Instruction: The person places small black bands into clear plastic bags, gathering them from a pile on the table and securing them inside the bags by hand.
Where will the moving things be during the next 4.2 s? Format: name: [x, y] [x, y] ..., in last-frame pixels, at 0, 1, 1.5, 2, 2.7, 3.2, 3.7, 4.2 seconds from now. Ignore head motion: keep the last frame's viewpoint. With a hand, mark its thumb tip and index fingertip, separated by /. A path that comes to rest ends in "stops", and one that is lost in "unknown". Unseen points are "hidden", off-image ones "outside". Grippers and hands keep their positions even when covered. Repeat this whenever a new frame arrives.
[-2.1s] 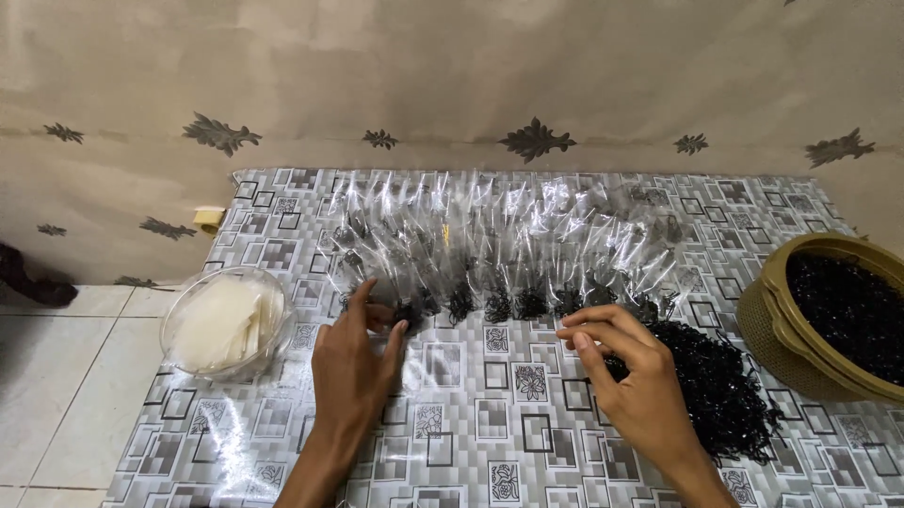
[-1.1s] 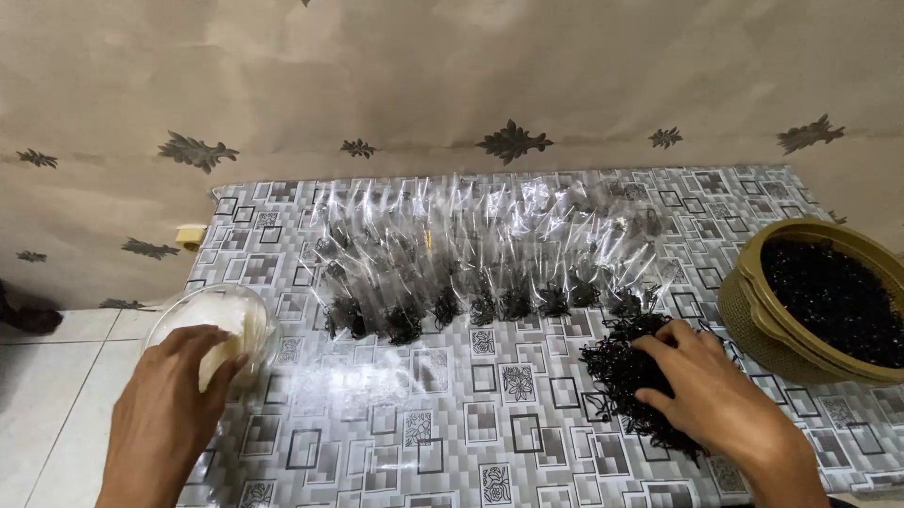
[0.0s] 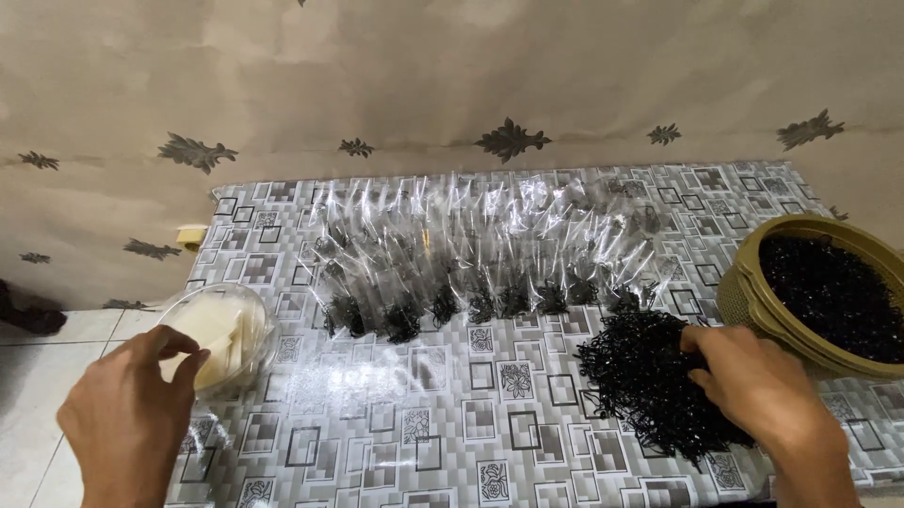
small clear plastic bag: [206, 347] [497, 388] [486, 393] [502, 403] [488, 396] [497, 376] [499, 388] [496, 393]
left hand: [197, 354]/[190, 357] [485, 401]/[480, 366] [476, 393]/[451, 347] [493, 417]/[495, 380] [467, 395]/[473, 375] [466, 402]/[457, 354] [473, 394]/[476, 362] [484, 404]/[493, 361]
right hand: [697, 384]/[688, 351] [517, 389]/[507, 380] [504, 399]/[505, 342] [512, 391]/[512, 339] [496, 407]/[500, 385] [504, 412]/[487, 389] [484, 436]/[464, 388] [492, 442]/[472, 379]

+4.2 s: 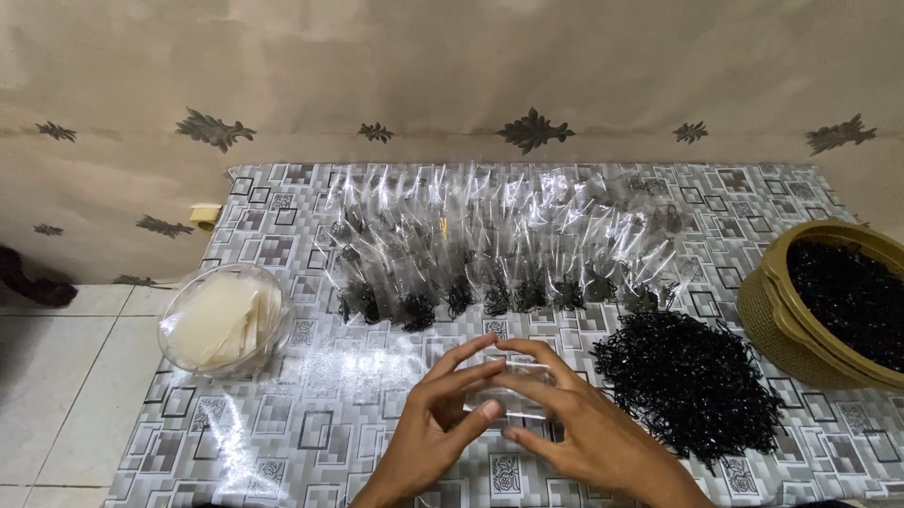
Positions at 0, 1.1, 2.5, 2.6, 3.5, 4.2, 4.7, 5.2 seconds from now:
small clear plastic bag: [511, 391] [507, 393] [495, 390] [497, 391] [509, 390] [490, 386] [463, 368] [468, 364]
pinch of small black bands: hidden hidden [598, 366] [573, 373] [527, 389] [495, 382] [468, 351] [473, 354]
left hand: [500, 402]/[510, 358] [491, 393]/[497, 388] [498, 392]/[500, 374] [501, 393]/[505, 375] [504, 399]/[511, 377] [490, 384]/[495, 367] [458, 360]/[464, 345] [465, 363]/[466, 343]
right hand: [504, 439]/[485, 375] [513, 440]/[485, 409] [613, 386]/[604, 359] [594, 395]/[577, 369] [559, 386]/[546, 376] [577, 403]/[567, 398] [502, 444]/[472, 404] [586, 420]/[588, 402]

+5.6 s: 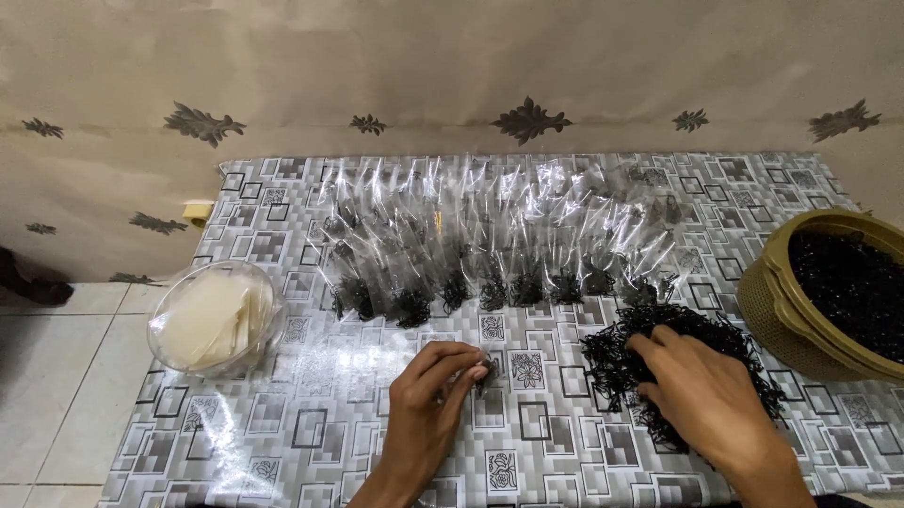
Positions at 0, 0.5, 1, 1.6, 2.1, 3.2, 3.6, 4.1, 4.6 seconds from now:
small clear plastic bag: [482, 375] [489, 383] [496, 387] [499, 386] [503, 384] [456, 359] [453, 355] [462, 360] [496, 384]
pinch of small black bands: [484, 370] [492, 385] [496, 391] [494, 392] [493, 391] hidden hidden hidden hidden
pinch of small black bands: hidden [627, 352] [538, 368] [523, 373] [521, 373] [459, 341] [454, 339] [464, 346] hidden
left hand: [481, 372]/[486, 352] [488, 382]/[493, 363] [496, 392]/[502, 370] [496, 387]/[500, 366] [495, 387]/[499, 364] [446, 342]/[463, 335] [440, 342]/[457, 333] [451, 346]/[467, 338] [493, 383]/[506, 379]
right hand: [647, 393]/[635, 339] [632, 364]/[632, 340] [548, 381]/[540, 354] [534, 384]/[517, 362] [531, 390]/[515, 359] [565, 398]/[556, 363] [552, 433]/[520, 410] [580, 429]/[580, 436] [517, 416]/[499, 374]

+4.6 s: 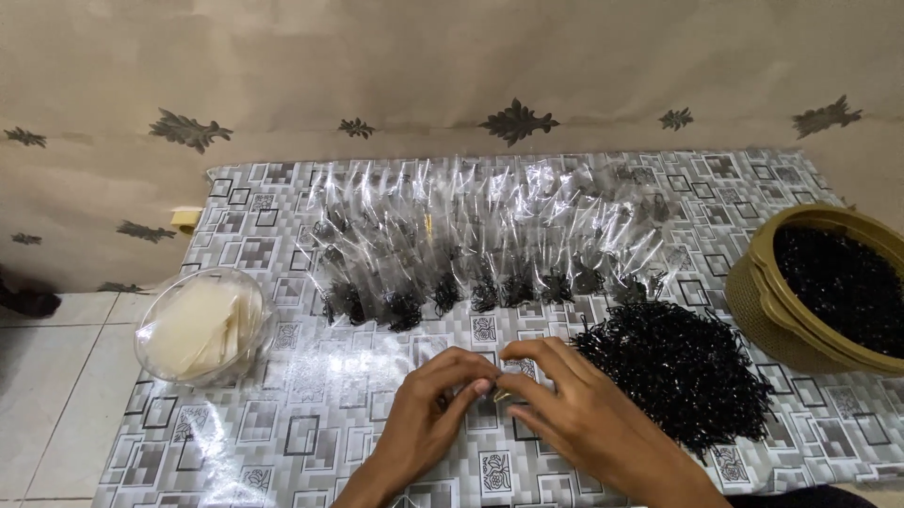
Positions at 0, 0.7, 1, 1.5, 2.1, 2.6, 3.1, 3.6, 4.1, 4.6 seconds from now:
small clear plastic bag: [489, 387] [500, 385] [497, 382] [496, 384] [492, 388] [489, 385] [489, 377] [478, 351] [433, 299] [439, 291]
left hand: [486, 386]/[499, 380] [489, 396]/[501, 376] [488, 392]/[500, 368] [495, 403]/[499, 364] [496, 403]/[498, 374] [500, 399]/[500, 375] [490, 386]/[491, 370] [461, 355]/[468, 340] [418, 306]/[414, 287] [437, 311]/[426, 299]
right hand: [511, 418]/[491, 377] [511, 391]/[496, 395] [529, 375]/[500, 377] [523, 374]/[503, 383] [503, 398]/[488, 401] [503, 398]/[486, 398] [515, 377]/[516, 354] [496, 365]/[501, 325] [491, 374]/[478, 363] [461, 370]/[466, 316]

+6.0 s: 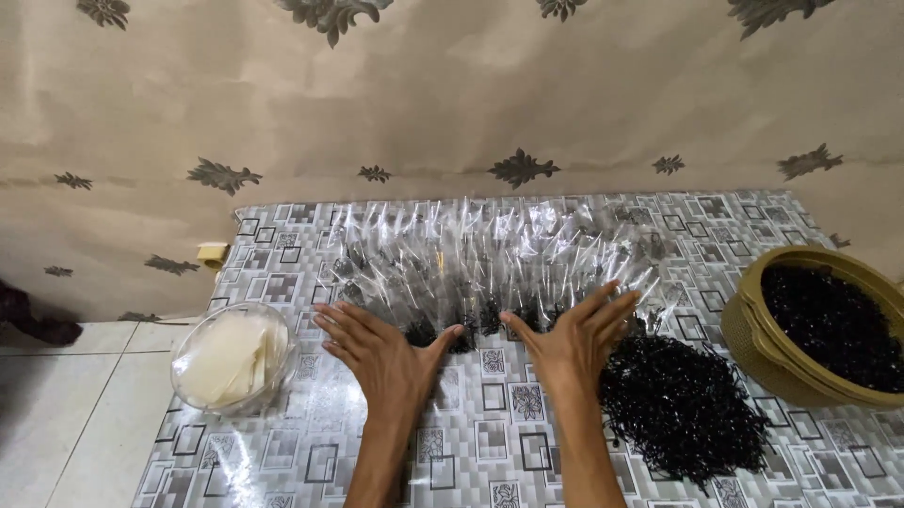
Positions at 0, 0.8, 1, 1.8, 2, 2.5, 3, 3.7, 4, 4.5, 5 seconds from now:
small clear plastic bag: [456, 322] [449, 268] [449, 265] [450, 282] [450, 282] hidden hidden hidden hidden hidden hidden
small clear plastic bag: hidden hidden hidden hidden hidden hidden hidden hidden [242, 351] [489, 396] [501, 395]
bunch of filled clear plastic bags: [494, 268] [495, 239] [495, 237] [499, 243] stops
left hand: [460, 326]/[339, 306] [451, 273]/[349, 248] [451, 269]/[350, 240] [459, 307]/[395, 255] [465, 329]/[461, 318] [463, 326]/[459, 314] [469, 363]/[477, 329] [254, 352]/[252, 335] [262, 359]/[233, 324] [473, 398]/[482, 386] [488, 398]/[485, 378]
right hand: [501, 316]/[617, 283] [495, 268]/[591, 242] [495, 261]/[589, 238] [502, 298]/[515, 286] [513, 303]/[516, 299] [555, 299]/[569, 290] [622, 357]/[569, 320] [569, 396]/[576, 342] [613, 386]/[606, 361] [491, 435]/[504, 347] [519, 389]/[539, 339]

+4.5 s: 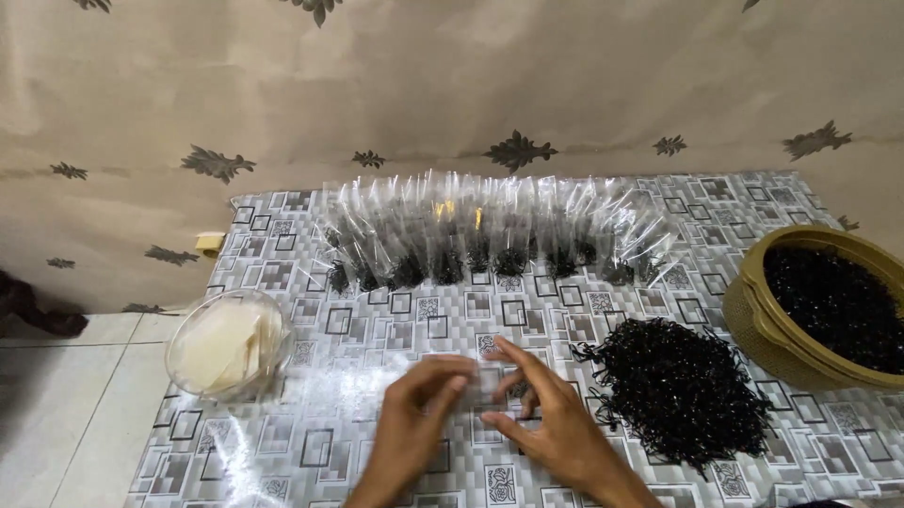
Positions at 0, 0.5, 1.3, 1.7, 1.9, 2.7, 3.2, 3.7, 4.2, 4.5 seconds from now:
small clear plastic bag: [482, 382] [494, 382] [497, 387] [497, 371] [505, 377] [499, 391] [498, 389] [498, 407] [479, 382] [477, 378]
left hand: [465, 384]/[475, 373] [480, 385]/[478, 364] [480, 388]/[452, 332] [478, 383]/[485, 355] [489, 395]/[494, 363] [484, 390]/[490, 368] [481, 392]/[488, 372] [496, 406]/[505, 386] [474, 380]/[484, 374] [475, 379]/[479, 368]
right hand: [483, 422]/[497, 333] [513, 376]/[533, 325] [520, 386]/[517, 396] [526, 377]/[518, 389] [532, 370]/[526, 391] [515, 388]/[528, 382] [489, 427]/[474, 391] [480, 434]/[467, 411] [596, 380]/[599, 327] [632, 404]/[631, 354]

